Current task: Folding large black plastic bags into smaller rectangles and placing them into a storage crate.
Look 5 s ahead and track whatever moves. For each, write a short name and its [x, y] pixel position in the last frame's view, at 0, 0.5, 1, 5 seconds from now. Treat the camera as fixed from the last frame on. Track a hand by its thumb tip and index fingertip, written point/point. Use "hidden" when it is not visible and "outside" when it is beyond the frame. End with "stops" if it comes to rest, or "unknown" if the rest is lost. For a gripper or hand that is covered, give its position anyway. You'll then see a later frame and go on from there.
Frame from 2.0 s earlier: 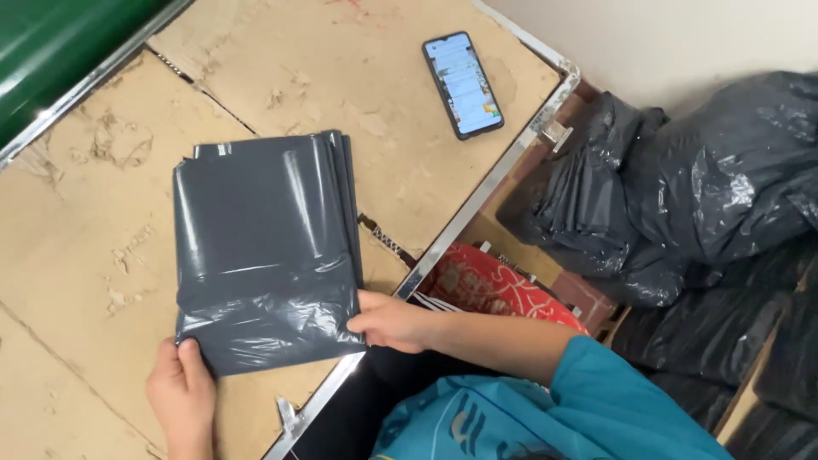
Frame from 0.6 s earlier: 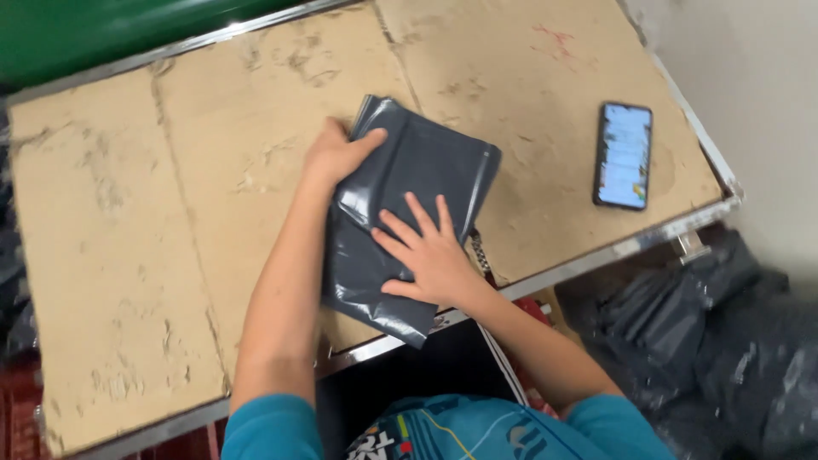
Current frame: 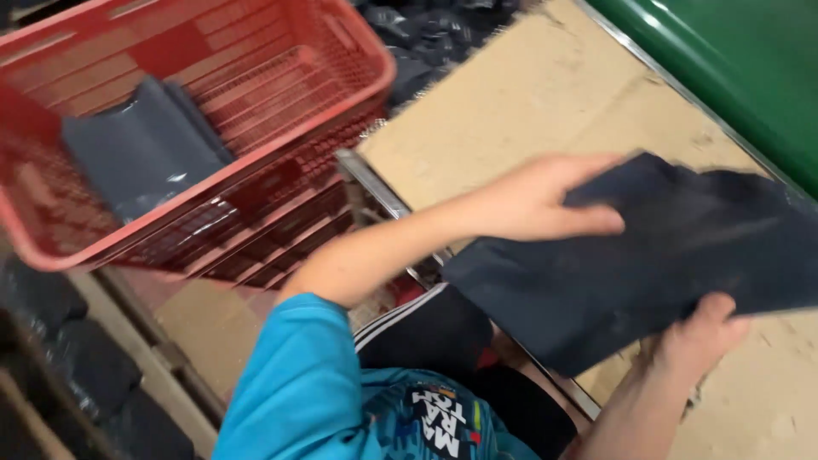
black plastic bag: [645, 262] [132, 15] [293, 109] hidden
left hand: [617, 220]/[635, 163] outside/[64, 4] [236, 73]/[226, 74] unknown
right hand: [715, 296]/[722, 262] [510, 201]/[514, 178] [605, 267]/[606, 257] [678, 293]/[725, 277]

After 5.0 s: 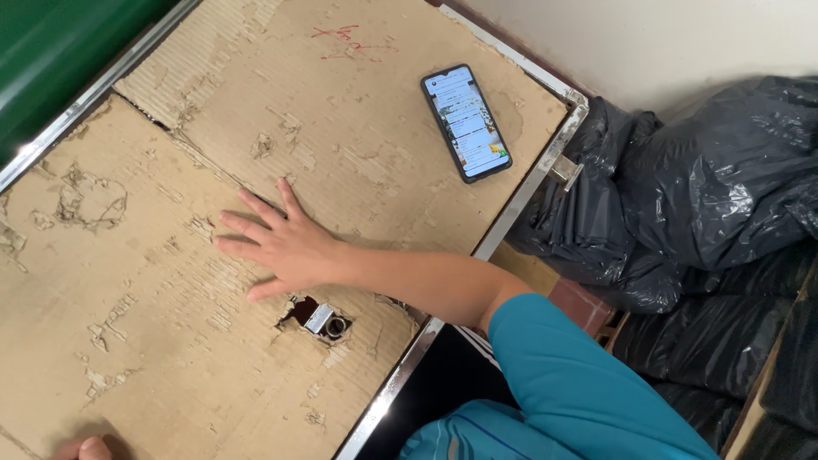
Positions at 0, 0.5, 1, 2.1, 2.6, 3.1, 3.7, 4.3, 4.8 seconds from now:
black plastic bag: hidden hidden hidden outside outside outside outside outside [237, 433]
right hand: [247, 297]/[218, 243] [241, 297]/[209, 251] [258, 385]/[216, 360] [270, 399]/[215, 375] [255, 162]/[252, 163] [389, 248]/[377, 225] [460, 297]/[440, 252] [466, 274]/[470, 258] [466, 307]/[483, 292]

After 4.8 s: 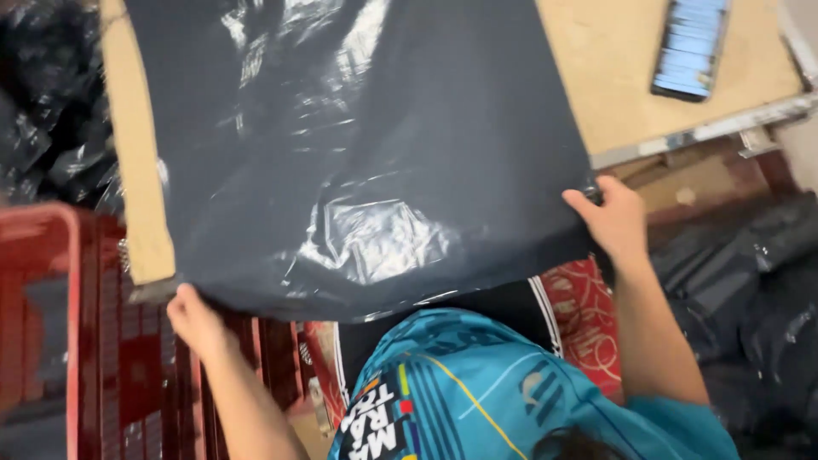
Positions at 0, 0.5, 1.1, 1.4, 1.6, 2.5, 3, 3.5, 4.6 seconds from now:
black plastic bag: [358, 141] [346, 138] [339, 130] [340, 136] [349, 145] outside [309, 5] [331, 77] [315, 77]
left hand: [189, 285]/[195, 286] [180, 290]/[194, 293] [178, 290]/[195, 292] [191, 287]/[198, 286] [197, 293]/[208, 299] [104, 91]/[98, 112] [153, 169]/[150, 182] [174, 251]/[163, 248] [351, 37]/outside
right hand: [569, 192]/[591, 192] [571, 179]/[595, 155] [563, 182]/[571, 191] [585, 185]/[588, 192] [592, 194]/[610, 160] outside [531, 77]/[550, 58] [578, 126]/[587, 118] outside

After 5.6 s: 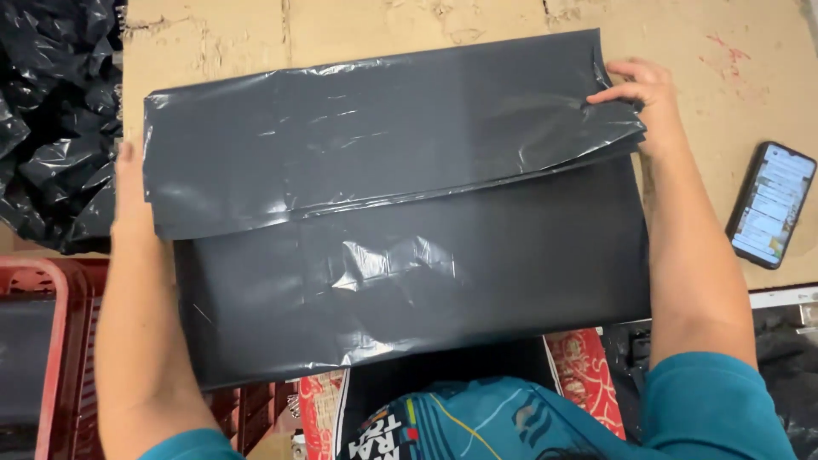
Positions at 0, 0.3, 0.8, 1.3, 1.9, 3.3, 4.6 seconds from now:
black plastic bag: [403, 211] [404, 211] [404, 216] [404, 203] [414, 217] [471, 230] [516, 228]
left hand: [159, 160]/[163, 120] [250, 115]/[239, 80] [186, 99]/[174, 88] [134, 254]/[151, 251] [350, 227]/[348, 203] [371, 325]/[374, 322] [482, 254]/[478, 204]
right hand: [593, 111]/[594, 97] [526, 99]/[502, 76] [551, 50]/[549, 40] [640, 186]/[642, 190] [442, 209]/[456, 176] [378, 395]/[373, 352] [475, 330]/[497, 258]

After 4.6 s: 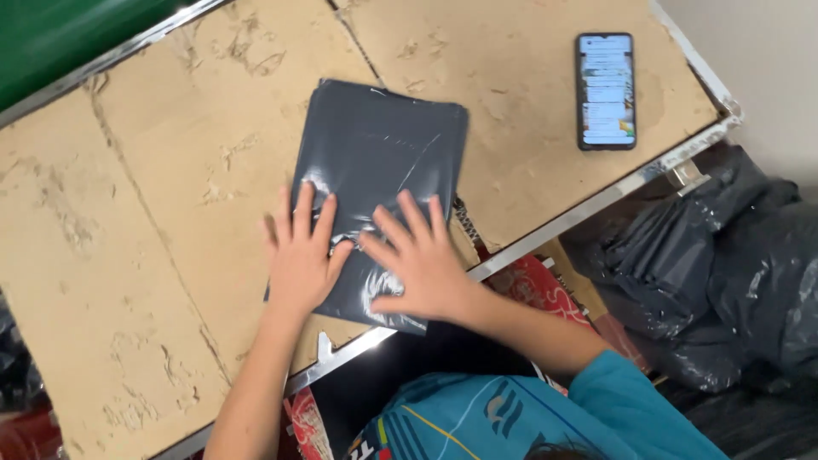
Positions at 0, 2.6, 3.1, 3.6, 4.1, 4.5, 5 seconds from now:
black plastic bag: [371, 204] outside hidden hidden hidden hidden hidden
left hand: [353, 242]/[332, 199] outside unknown
right hand: [366, 312]/[364, 239] [430, 199]/[431, 188] [405, 238]/[414, 207] [391, 237]/[400, 210] [391, 243]/[400, 213] [353, 164]/[350, 117] [368, 165]/[361, 114]

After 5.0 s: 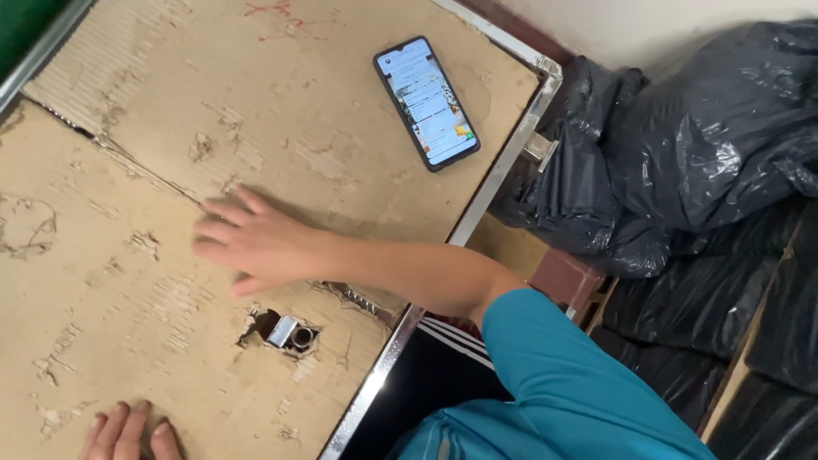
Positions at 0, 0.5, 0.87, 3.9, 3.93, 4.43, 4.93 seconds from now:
black plastic bag: hidden hidden hidden [13, 365] [12, 368] [6, 404] [49, 413]
right hand: [232, 296]/[194, 249] [458, 174]/[457, 135] [465, 131]/[445, 99] [273, 222]/[271, 186] [285, 227]/[283, 191] [327, 266]/[318, 236] [344, 262]/[338, 247]

